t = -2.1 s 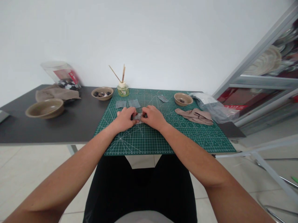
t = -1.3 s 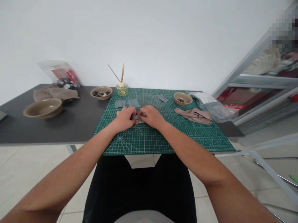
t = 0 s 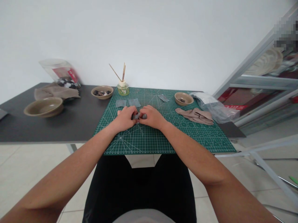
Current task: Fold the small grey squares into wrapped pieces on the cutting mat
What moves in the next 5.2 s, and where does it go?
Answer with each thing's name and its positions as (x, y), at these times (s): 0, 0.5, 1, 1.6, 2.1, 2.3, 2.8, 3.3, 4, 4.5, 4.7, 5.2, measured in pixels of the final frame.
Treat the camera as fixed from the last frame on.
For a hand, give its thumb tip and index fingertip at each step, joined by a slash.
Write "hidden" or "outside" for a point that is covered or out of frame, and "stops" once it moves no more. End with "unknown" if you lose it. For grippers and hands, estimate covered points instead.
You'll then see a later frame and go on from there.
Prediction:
small grey-brown square pouch: (138, 116) (139, 116) (139, 117) (139, 117) (139, 118) (139, 117) (139, 116) (138, 117) (139, 117) (142, 117) (142, 114) (142, 108)
left hand: (137, 120)/(134, 116) (137, 121)/(134, 117) (138, 120)/(134, 117) (138, 121)/(134, 117) (138, 120)/(134, 117) (137, 121)/(135, 117) (137, 120)/(135, 117) (138, 120)/(138, 116) (132, 111)/(131, 108) (131, 109)/(132, 114) (137, 113)/(135, 114) (129, 107)/(133, 109)
right hand: (138, 120)/(141, 119) (139, 119)/(141, 119) (140, 117)/(140, 118) (139, 117)/(140, 118) (138, 118)/(140, 119) (139, 120)/(141, 121) (140, 118)/(142, 119) (139, 119)/(141, 119) (137, 122)/(138, 115) (139, 115)/(140, 108) (140, 112)/(142, 105) (143, 109)/(145, 111)

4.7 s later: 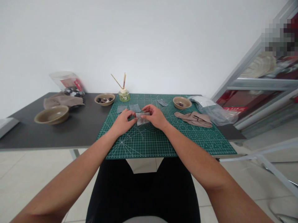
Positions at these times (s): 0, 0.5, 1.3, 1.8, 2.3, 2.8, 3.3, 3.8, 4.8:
small grey-brown square pouch: (142, 119) (142, 113) hidden hidden hidden hidden (151, 103) stops
small translucent grey square pouch: (135, 108) (135, 108) (135, 108) (135, 108) (135, 108) (135, 108) (132, 109) (135, 102) (142, 115)
left hand: (137, 118)/(135, 119) (129, 113)/(134, 115) (137, 122)/(137, 121) (138, 123)/(138, 123) (137, 123)/(138, 123) (137, 123)/(138, 123) (136, 123)/(138, 122) (134, 116)/(137, 112) (138, 117)/(140, 116)
right hand: (141, 117)/(142, 110) (143, 114)/(145, 116) (145, 104)/(142, 101) (142, 109)/(145, 107) (143, 103)/(147, 103) (140, 102)/(144, 96) (130, 112)/(130, 108) (139, 99)/(139, 103) (142, 115)/(137, 109)

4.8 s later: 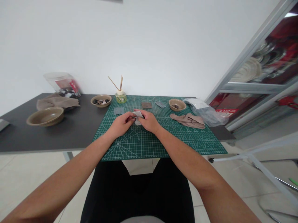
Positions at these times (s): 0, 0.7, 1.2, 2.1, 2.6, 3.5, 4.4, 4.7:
small translucent grey square pouch: (138, 117) (130, 117) stops
left hand: (135, 119)/(136, 118) (130, 121)/(131, 119) (131, 120)/(129, 118) stops
right hand: (138, 117)/(133, 111) (134, 121)/(127, 115) (135, 120)/(129, 113) stops

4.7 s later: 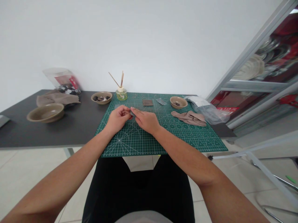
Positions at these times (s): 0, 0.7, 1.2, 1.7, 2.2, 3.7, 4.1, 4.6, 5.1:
small translucent grey square pouch: (132, 114) (132, 114) (132, 114) (132, 113) (132, 114) (138, 115) (137, 118) stops
left hand: (132, 115)/(130, 113) (131, 116)/(129, 115) (132, 116)/(129, 113) (132, 114)/(128, 112) (132, 115)/(128, 113) (132, 115)/(127, 113) (134, 115)/(130, 114) (135, 115)/(132, 113) (135, 118)/(135, 111)
right hand: (137, 117)/(130, 108) (135, 118)/(129, 110) (136, 117)/(130, 109) (137, 116)/(130, 108) (136, 117)/(129, 109) (137, 115)/(137, 107) (136, 117)/(135, 112) (136, 116)/(133, 110) (135, 116)/(135, 112)

